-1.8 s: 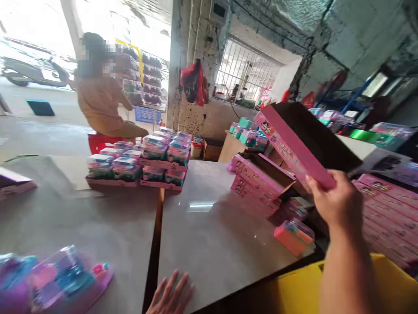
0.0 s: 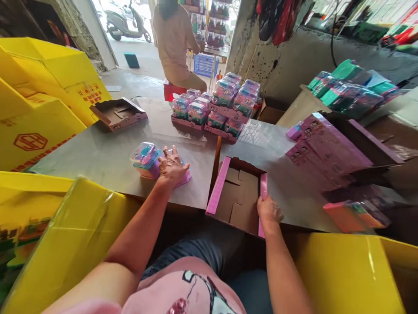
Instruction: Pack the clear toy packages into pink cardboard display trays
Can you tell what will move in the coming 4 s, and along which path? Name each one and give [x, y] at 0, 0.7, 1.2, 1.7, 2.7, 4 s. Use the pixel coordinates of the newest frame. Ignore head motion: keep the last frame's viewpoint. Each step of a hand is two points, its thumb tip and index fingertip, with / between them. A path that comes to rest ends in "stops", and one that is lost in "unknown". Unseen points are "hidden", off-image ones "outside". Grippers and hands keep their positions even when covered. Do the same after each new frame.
clear toy package with purple base: [178, 173] [249, 177] [237, 164] [237, 162] [242, 167] [243, 166]
clear toy package with purple base: [147, 160] [147, 160] [147, 160] [147, 160] [147, 160] [298, 192]
left hand: [187, 164]/[175, 149] [241, 160]/[238, 148] [220, 172]/[225, 166] [238, 172]/[235, 148] [246, 172]/[254, 156] [295, 200]/[296, 194]
right hand: [262, 198]/[265, 201] [248, 184]/[253, 169] [235, 170]/[243, 159] [230, 172]/[237, 165] [263, 175]/[259, 177] [285, 197]/[311, 198]

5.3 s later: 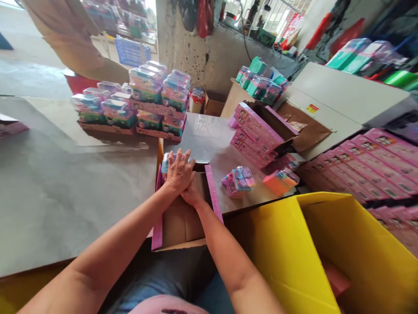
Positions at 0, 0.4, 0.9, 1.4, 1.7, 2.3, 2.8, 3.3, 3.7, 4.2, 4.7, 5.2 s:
clear toy package with purple base: [171, 166] [168, 164] [170, 164] [170, 165] [169, 164] [171, 165] [172, 163] [173, 164] [173, 162] [172, 161] [173, 163] [179, 171]
clear toy package with purple base: [238, 181] [238, 181] [237, 181] [242, 180] [219, 163] [210, 166] [206, 169] [209, 166] stops
left hand: [193, 170]/[196, 162] [192, 170]/[194, 165] [193, 169]/[193, 164] [192, 170]/[195, 165] [189, 172]/[196, 160] [190, 176]/[196, 163] [186, 170]/[194, 150] [187, 169]/[193, 154] [187, 168]/[192, 154] [188, 170]/[194, 154] [192, 170]/[195, 157] [209, 162]/[207, 152]
right hand: [174, 186]/[181, 169] [207, 186]/[203, 177] [233, 173]/[251, 164] [241, 183]/[253, 168] [228, 170]/[237, 154] [211, 174]/[218, 150] [196, 179]/[193, 170] [200, 176]/[191, 168] [193, 182]/[189, 176] [196, 182]/[190, 179] [196, 183]/[190, 178] [198, 189]/[191, 182]

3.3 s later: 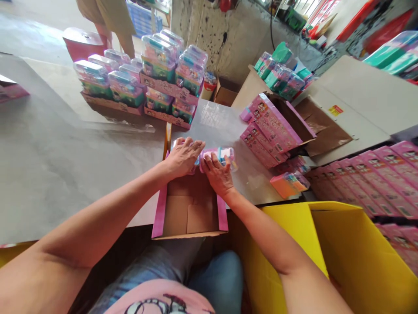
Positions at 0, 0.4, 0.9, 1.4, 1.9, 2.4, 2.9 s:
clear toy package with purple base: [180, 153] [178, 150] [178, 150] [179, 152] [196, 159] stops
left hand: [196, 160]/[204, 144] [196, 159]/[203, 144] [196, 161]/[204, 144] [201, 161]/[205, 147] [219, 155]/[218, 144] [219, 155]/[217, 143] [218, 155]/[222, 141]
right hand: [207, 168]/[199, 159] [199, 174]/[195, 166] [203, 174]/[196, 170] [202, 175]/[195, 169] [204, 181]/[197, 174] [199, 183]/[196, 178] [201, 184]/[195, 177]

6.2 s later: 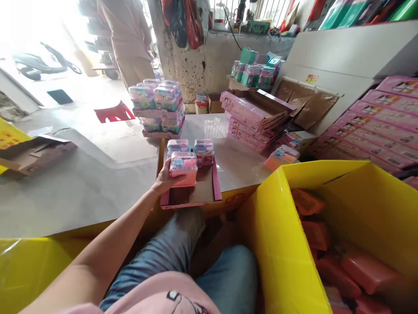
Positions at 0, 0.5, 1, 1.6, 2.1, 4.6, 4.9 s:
clear toy package with coral base: [183, 169] [180, 168] [180, 168] [180, 168] hidden [177, 166] [177, 160]
clear toy package with coral base: hidden hidden [270, 161] [223, 165] [218, 162] [204, 163] [194, 160]
left hand: [186, 176]/[176, 159] [171, 182]/[165, 176] [163, 182]/[166, 180] [163, 181]/[168, 180] [163, 182]/[167, 180] [218, 198]/[213, 198] [185, 170]/[189, 161]

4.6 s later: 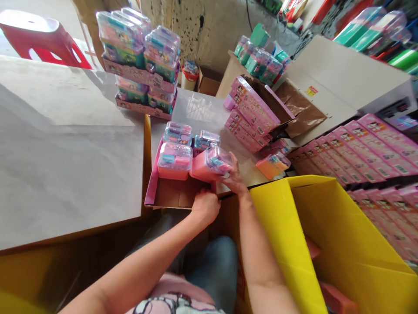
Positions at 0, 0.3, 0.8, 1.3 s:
left hand: [219, 202]/[212, 200] [194, 174]/[199, 163] [182, 167]/[192, 147] [180, 164]/[190, 147]
right hand: [215, 174]/[224, 158] [206, 174]/[202, 165] [194, 178]/[189, 174] [189, 189]/[182, 186]

